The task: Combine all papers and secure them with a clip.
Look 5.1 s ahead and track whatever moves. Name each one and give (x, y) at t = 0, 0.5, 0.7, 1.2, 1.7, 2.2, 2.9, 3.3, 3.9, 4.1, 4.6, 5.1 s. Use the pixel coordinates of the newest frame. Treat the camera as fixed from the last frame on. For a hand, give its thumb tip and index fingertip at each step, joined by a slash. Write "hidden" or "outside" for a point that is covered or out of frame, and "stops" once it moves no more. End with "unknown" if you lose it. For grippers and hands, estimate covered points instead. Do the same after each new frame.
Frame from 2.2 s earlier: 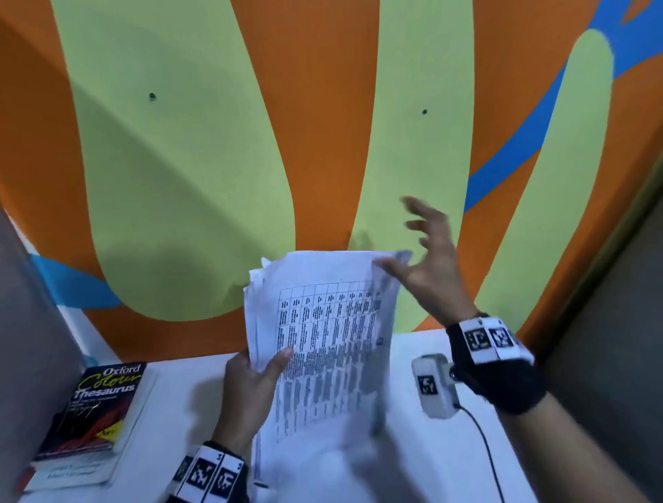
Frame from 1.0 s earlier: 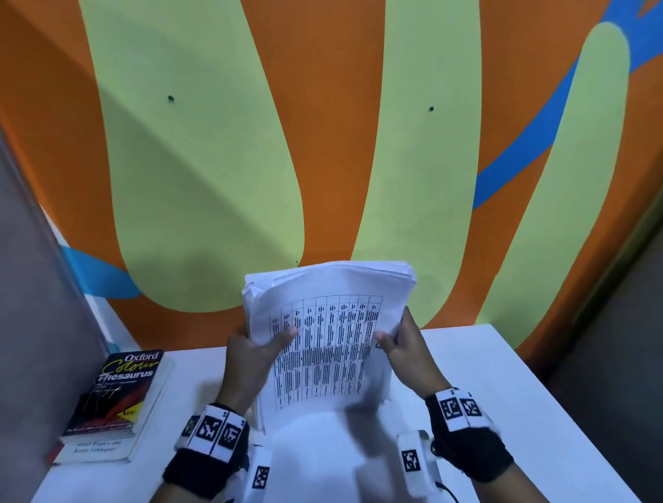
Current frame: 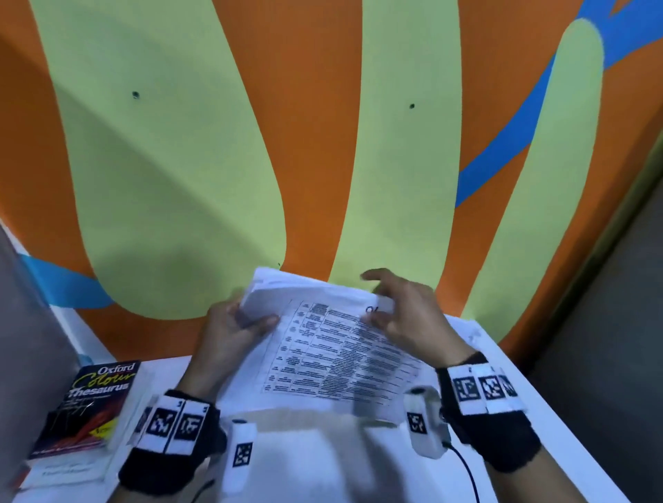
stack of printed papers: (337, 353) (321, 340) (319, 377) (315, 374) (316, 375) (320, 355) (315, 370) (316, 363) (309, 359) (292, 362) (292, 358) (32, 270)
left hand: (278, 323)/(276, 317) (243, 348)/(229, 358) (243, 368)/(226, 351) (242, 366)/(216, 344) (252, 374)/(237, 351) (236, 350)/(222, 335) (240, 373)/(225, 350) (242, 372)/(237, 352) (229, 310)/(156, 270) (252, 336)/(225, 306) (260, 363)/(248, 354) (3, 264)/outside
right hand: (363, 317)/(364, 276) (396, 348)/(399, 333) (388, 364)/(392, 352) (388, 359)/(396, 347) (397, 342)/(387, 315) (402, 340)/(410, 323) (386, 366)/(395, 346) (386, 380)/(390, 360) (358, 305)/(357, 308) (347, 317)/(339, 306) (336, 359)/(338, 348) (183, 378)/(183, 377)

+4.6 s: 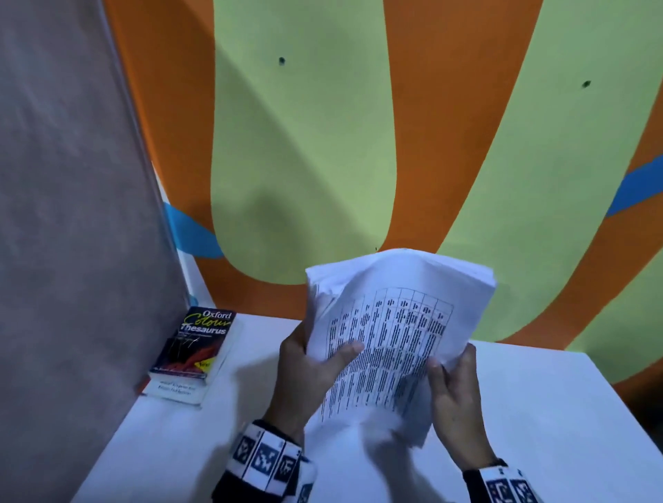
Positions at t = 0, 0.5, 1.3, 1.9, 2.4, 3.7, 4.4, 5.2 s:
stack of printed papers: (385, 347) (198, 218) (124, 206) (327, 334) (399, 347) (418, 372) (430, 387) (406, 357)
black binder clip: (184, 346) (191, 344) (202, 341) (436, 354) (458, 345) (458, 291) (455, 295) (408, 263)
left hand: (355, 345)/(344, 333) (177, 209)/(145, 267) (76, 191)/(72, 237) (312, 297)/(284, 324) (365, 333)/(364, 332) (404, 307)/(402, 317) (402, 311)/(393, 328) (369, 276)/(361, 297)
right hand: (429, 360)/(434, 349) (275, 338)/(275, 337) (226, 330)/(229, 336) (465, 364)/(451, 364) (453, 371)/(451, 364) (466, 311)/(454, 275) (455, 314)/(435, 261) (476, 302)/(484, 291)

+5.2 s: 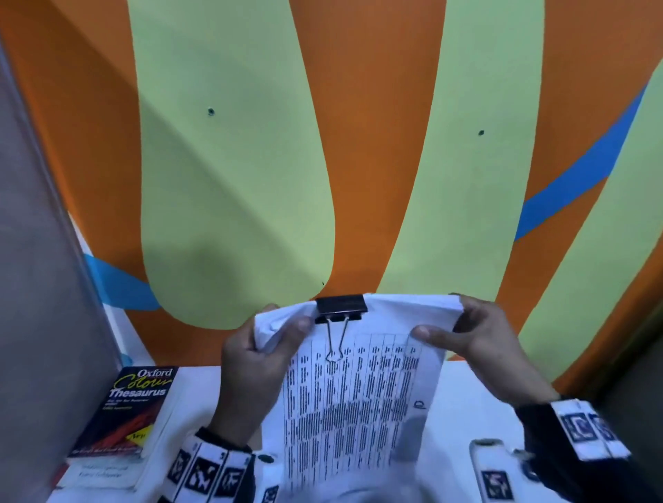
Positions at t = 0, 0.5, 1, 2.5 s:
stack of printed papers: (352, 399) (354, 380) (355, 373) (352, 457)
black binder clip: (341, 308) (347, 311) (350, 291) (338, 370)
left hand: (310, 320)/(303, 343) (329, 379)/(312, 392) (321, 393)/(313, 399) (298, 489)/(300, 440)
right hand: (413, 334)/(419, 321) (401, 385)/(404, 356) (397, 405)/(401, 397) (410, 444)/(408, 446)

